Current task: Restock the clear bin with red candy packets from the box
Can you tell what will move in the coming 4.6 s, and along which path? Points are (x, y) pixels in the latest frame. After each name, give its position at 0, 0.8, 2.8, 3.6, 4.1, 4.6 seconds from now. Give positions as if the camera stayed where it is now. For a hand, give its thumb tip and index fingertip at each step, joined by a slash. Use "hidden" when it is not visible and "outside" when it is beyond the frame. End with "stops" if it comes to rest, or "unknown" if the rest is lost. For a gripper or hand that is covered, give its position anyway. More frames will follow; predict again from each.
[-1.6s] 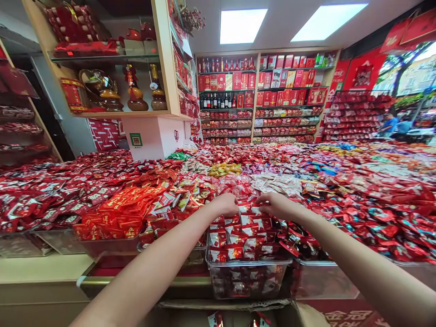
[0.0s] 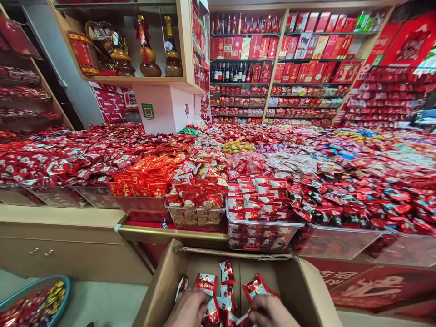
red and white candy packet: hidden (245, 264) (271, 182) (231, 170) hidden hidden
red and white candy packet: (211, 312) (224, 266) hidden hidden hidden hidden
left hand: (210, 305)/(212, 303) (241, 267)/(240, 255) (233, 184)/(233, 185) (226, 182)/(231, 181) (227, 171)/(229, 165) (223, 169)/(228, 167)

